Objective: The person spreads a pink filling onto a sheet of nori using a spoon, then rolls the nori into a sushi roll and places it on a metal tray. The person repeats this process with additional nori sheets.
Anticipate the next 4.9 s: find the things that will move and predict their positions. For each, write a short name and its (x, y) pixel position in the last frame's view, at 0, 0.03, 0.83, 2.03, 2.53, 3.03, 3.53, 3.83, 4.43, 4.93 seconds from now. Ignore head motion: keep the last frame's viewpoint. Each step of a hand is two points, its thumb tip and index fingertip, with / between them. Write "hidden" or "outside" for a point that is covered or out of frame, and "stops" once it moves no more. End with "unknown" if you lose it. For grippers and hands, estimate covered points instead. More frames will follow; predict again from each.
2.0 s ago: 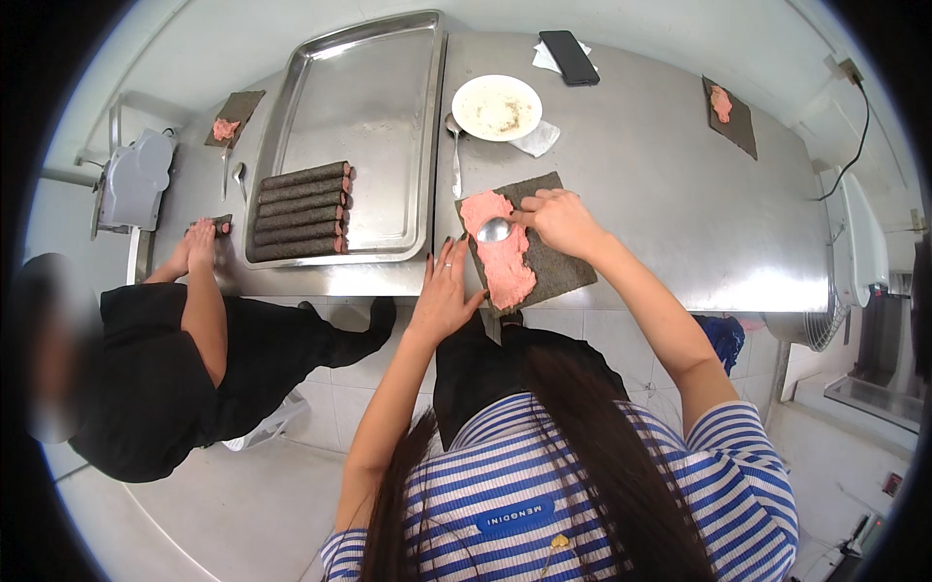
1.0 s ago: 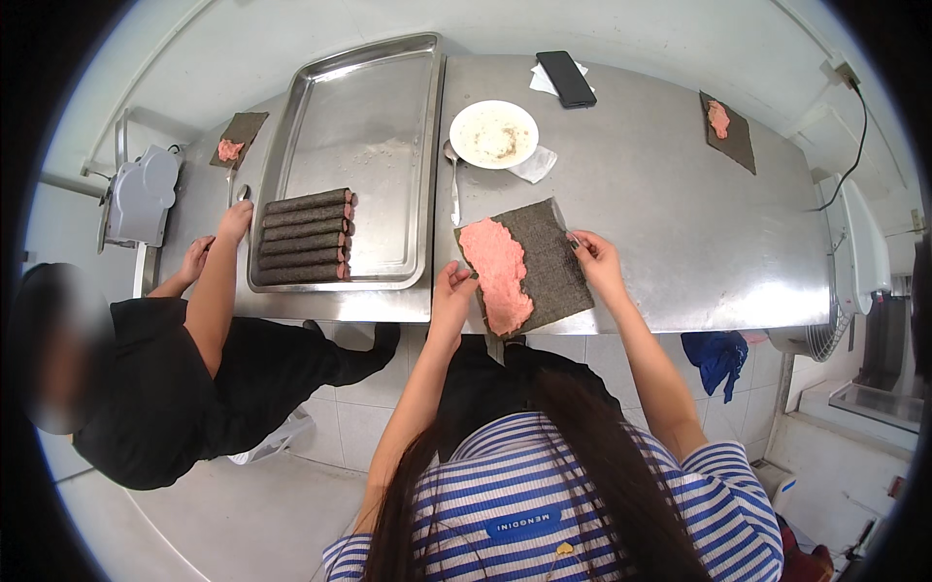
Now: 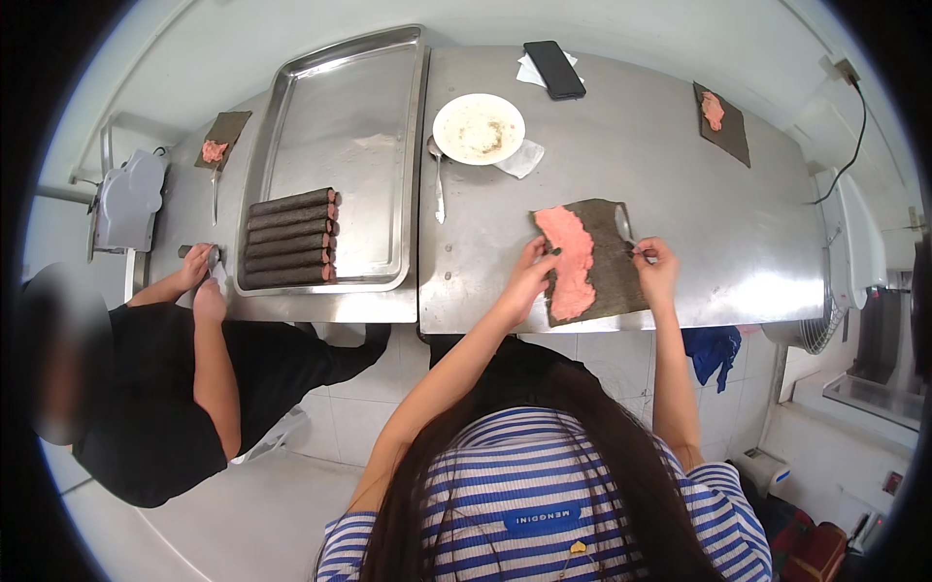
nori sheet with pink filling: (590, 262) (598, 262) (606, 250) stops
metal spoon: (631, 240) (639, 241) hidden (631, 263) stops
crumpled white tissue: (523, 160) (523, 160) (513, 160) (549, 163) (552, 169) (482, 191) (601, 166) (467, 209) (459, 229) (484, 194)
left hand: (554, 254)/(543, 238) (561, 252)/(548, 234) (464, 302)/(470, 277) (471, 300)/(471, 272) (472, 295)/(470, 269) (470, 295)/(469, 269) (472, 295)/(469, 269) (471, 296)/(468, 269) (472, 294)/(467, 267) (469, 295)/(460, 266)
right hand: (632, 256)/(636, 249) (639, 254)/(642, 248) (523, 164)/(522, 143) (544, 187)/(541, 172) (562, 165)/(559, 159) (493, 206)/(493, 198) (607, 176)/(600, 169) (486, 219)/(476, 214) (481, 243)/(464, 236) (501, 194)/(495, 177)

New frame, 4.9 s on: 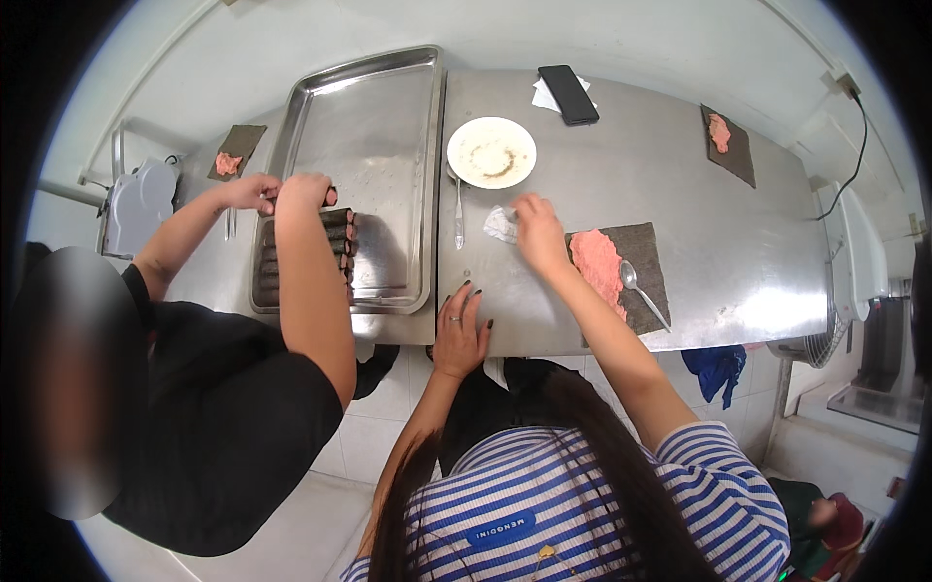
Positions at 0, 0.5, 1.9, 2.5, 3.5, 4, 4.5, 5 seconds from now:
crumpled white tissue: (501, 224) (474, 230) (472, 247) (609, 189) (484, 288) (600, 195) (547, 187) (506, 263)
right hand: (517, 223)/(510, 206) (492, 244)/(478, 229) (488, 266)/(475, 249) (607, 201)/(602, 196) (502, 300)/(490, 289) (613, 191)/(615, 180) (554, 195)/(554, 191) (529, 275)/(520, 264)

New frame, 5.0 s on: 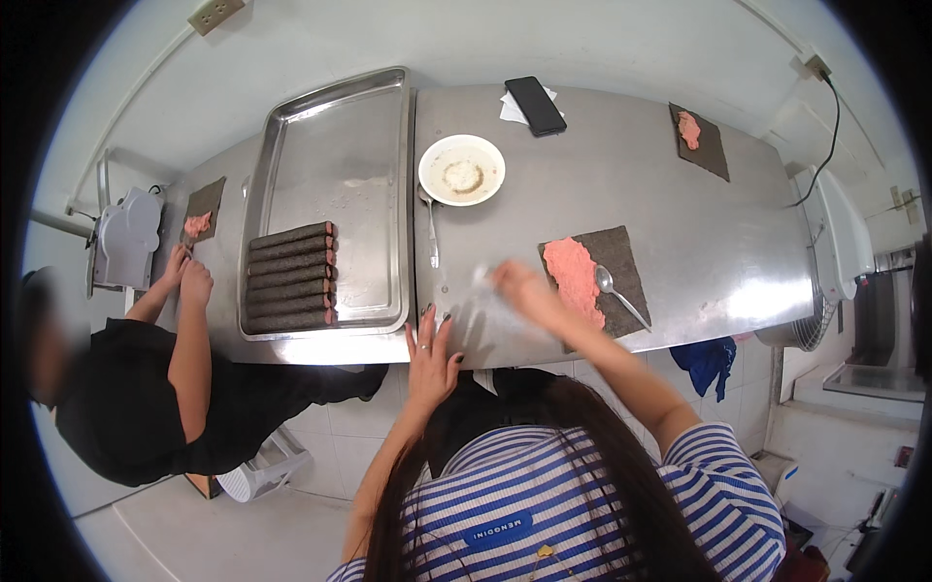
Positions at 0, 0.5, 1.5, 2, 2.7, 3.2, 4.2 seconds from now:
metal spoon: (619, 295) (619, 295) (619, 295) (622, 291) (622, 286) (619, 308) (607, 317)
crumpled white tissue: (484, 278) (471, 284) (471, 220) stops
left hand: (462, 353)/(449, 320) (446, 379)/(440, 349) (478, 355)/(487, 329) (526, 292)/(518, 275) (541, 332)/(544, 301) stops
right hand: (508, 288)/(498, 277) (490, 299)/(487, 289) (560, 256)/(563, 235) (620, 297)/(617, 291) (618, 290)/(607, 280) (623, 317)/(614, 303) (616, 323)/(600, 313)

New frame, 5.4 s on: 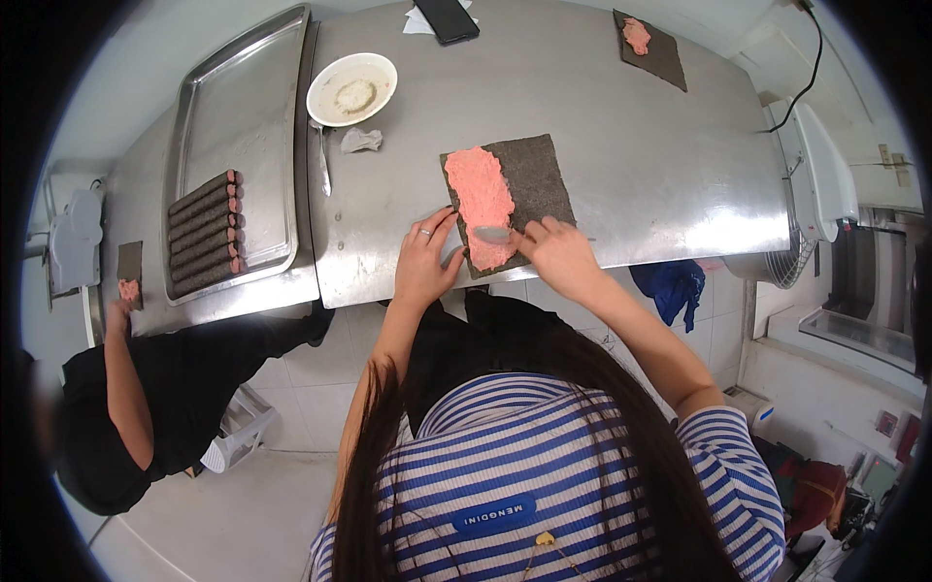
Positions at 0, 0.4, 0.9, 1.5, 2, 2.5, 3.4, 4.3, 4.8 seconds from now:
metal spoon: (514, 237) (507, 263) (519, 253) (520, 259) (545, 241) (533, 257) (508, 275) (515, 203) (508, 227)
right hand: (531, 252)/(519, 236) (524, 283)/(516, 263) (531, 278)/(514, 254) (527, 272)/(514, 247) (564, 265)/(546, 241) (554, 274)/(542, 259) (524, 293)/(517, 277) (534, 211)/(521, 199) (532, 237)/(517, 229)

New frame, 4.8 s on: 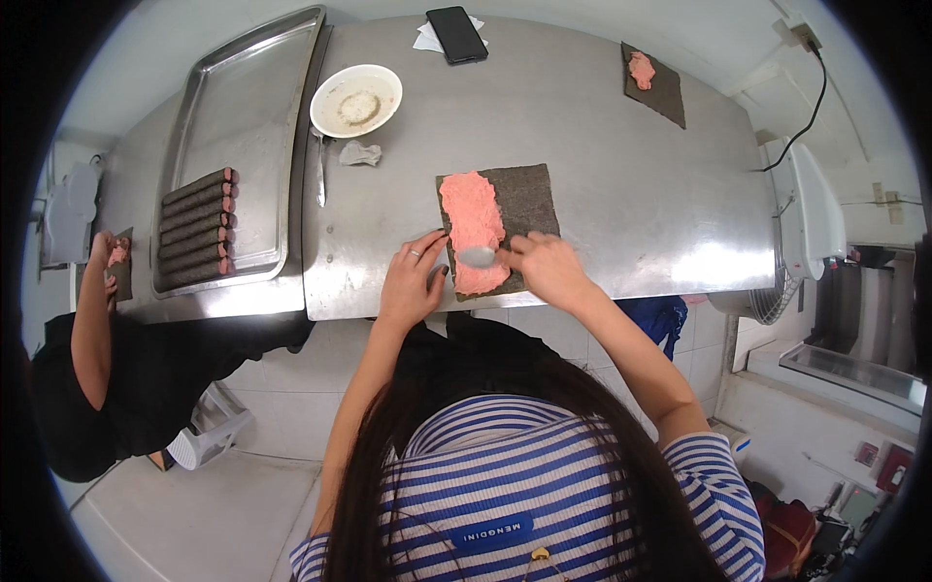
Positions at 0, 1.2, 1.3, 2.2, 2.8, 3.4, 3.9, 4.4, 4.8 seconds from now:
metal spoon: (498, 255) (525, 290) (523, 286) (509, 272) (534, 287) (508, 295) (520, 270) (506, 196) (518, 277)
right hand: (521, 265)/(506, 256) (545, 305)/(526, 287) (545, 307)/(527, 288) (532, 289)/(518, 274) (553, 300)/(543, 290) (528, 303)/(517, 295) (543, 279)/(525, 269) (530, 207)/(510, 196) (542, 288)/(523, 276)

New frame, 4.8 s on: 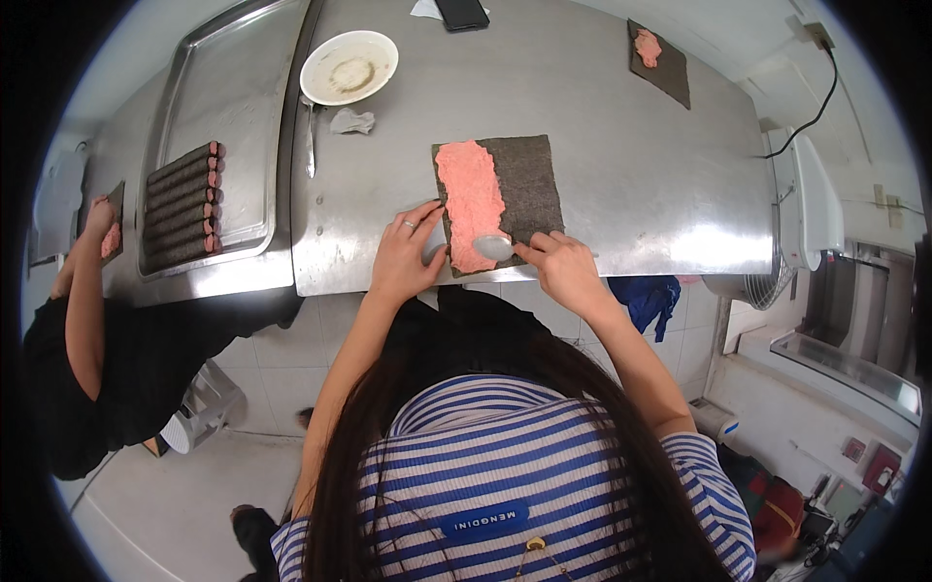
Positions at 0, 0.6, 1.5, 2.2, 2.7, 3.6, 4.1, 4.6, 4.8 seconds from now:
metal spoon: (515, 250) (534, 252) (537, 150) (542, 162) (538, 169) (509, 142) (520, 134) (538, 122) (542, 122)
right hand: (540, 263)/(521, 250) (557, 263)/(539, 250) (547, 166)/(531, 148) (544, 175)/(535, 161) (544, 180)/(535, 163) (531, 152)/(514, 142) (528, 145)/(513, 128) (542, 133)/(531, 119) (545, 134)/(534, 120)

